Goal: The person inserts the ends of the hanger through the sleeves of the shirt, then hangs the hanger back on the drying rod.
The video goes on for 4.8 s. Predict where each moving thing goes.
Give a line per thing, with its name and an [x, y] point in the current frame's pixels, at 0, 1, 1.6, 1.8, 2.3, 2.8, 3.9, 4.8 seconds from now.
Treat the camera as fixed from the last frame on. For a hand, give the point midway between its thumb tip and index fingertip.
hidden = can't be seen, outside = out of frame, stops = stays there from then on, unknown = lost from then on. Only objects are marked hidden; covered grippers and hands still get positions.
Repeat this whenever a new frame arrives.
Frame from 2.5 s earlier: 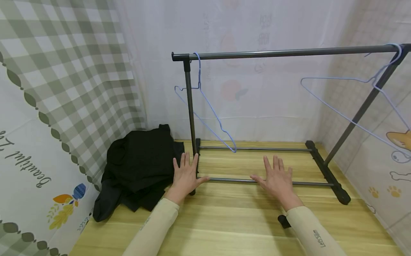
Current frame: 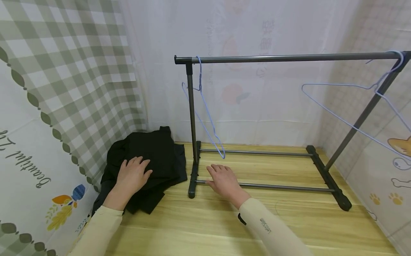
black button-up shirt: [149, 160] [149, 160] [148, 167] [149, 167] [154, 166] [164, 164] [238, 186] [248, 192]
left hand: [152, 167] [138, 181] [139, 173] [140, 170] [147, 167] [180, 165] [259, 153] [239, 159]
right hand: [210, 176] [182, 170] [179, 175] [176, 175] [187, 172] [221, 168] [307, 144] [290, 160]

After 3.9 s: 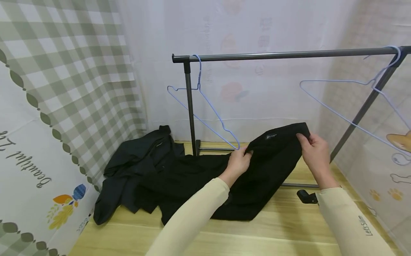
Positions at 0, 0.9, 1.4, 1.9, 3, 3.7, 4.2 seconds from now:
black button-up shirt: [238, 183] [248, 189] [226, 193] [228, 201] [233, 199] stops
left hand: [258, 150] [238, 157] [207, 153] [207, 174] [205, 184] stops
right hand: [306, 140] [289, 156] [253, 171] [257, 188] [285, 172] [367, 116] [400, 95]

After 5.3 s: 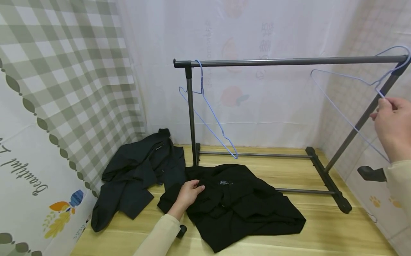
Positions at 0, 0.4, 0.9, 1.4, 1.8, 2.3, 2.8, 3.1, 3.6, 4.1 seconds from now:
light blue wire hanger: [366, 105] [364, 102] [333, 136] [298, 161] [281, 176] [265, 180] [251, 181] [243, 182] [238, 183] [249, 183]
left hand: [208, 188] [208, 187] [207, 188] [207, 183] [207, 181] [210, 177] [225, 179] [229, 177] [238, 173] [228, 180]
right hand: [387, 97] [382, 103] [360, 131] [320, 159] [303, 169] [285, 172] [268, 171] [258, 173] [249, 173] [255, 180]

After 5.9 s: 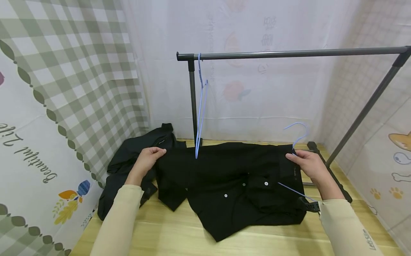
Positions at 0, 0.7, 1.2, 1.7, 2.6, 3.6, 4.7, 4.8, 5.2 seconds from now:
black button-up shirt: [234, 186] [235, 188] [234, 184] [232, 189] [229, 195] [226, 197] [229, 195] stops
light blue wire hanger: [286, 169] [279, 173] [282, 171] [272, 173] [252, 172] [229, 177] [224, 166] stops
left hand: [169, 155] [150, 181] [144, 156] [128, 168] [231, 160] [229, 168] [216, 162] [216, 161] [219, 162]
right hand: [294, 153] [284, 160] [289, 158] [278, 161] [255, 161] [232, 166] [247, 175] [245, 177] [245, 179]

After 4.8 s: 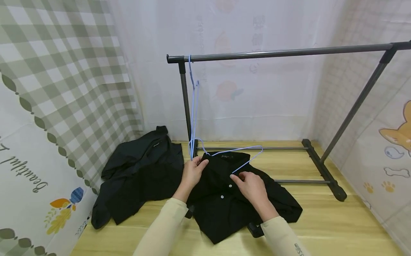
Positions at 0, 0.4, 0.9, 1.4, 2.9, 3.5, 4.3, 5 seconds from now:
light blue wire hanger: [219, 166] [221, 167] [222, 166] [219, 166] [222, 170] [211, 168] [235, 163] [221, 162]
left hand: [211, 162] [214, 163] [212, 163] [210, 164] [216, 162] [212, 161] [201, 161] [205, 156]
right hand: [240, 177] [241, 179] [252, 177] [254, 170] unknown

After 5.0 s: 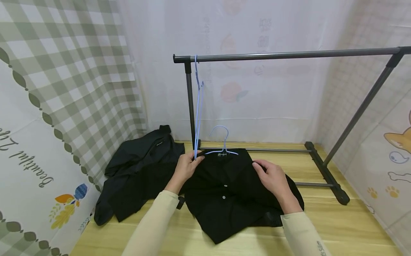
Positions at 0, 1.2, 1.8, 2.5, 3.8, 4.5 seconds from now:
black button-up shirt: [230, 191] [232, 188] [236, 182] [238, 180] [244, 174] [246, 175]
light blue wire hanger: [224, 162] [230, 156] [249, 145] [266, 144] [289, 136] [290, 137]
left hand: [209, 156] [206, 152] [191, 154] [177, 171] [162, 158] [198, 175]
right hand: [258, 163] [276, 161] [295, 159] [307, 167] [318, 167] [317, 168]

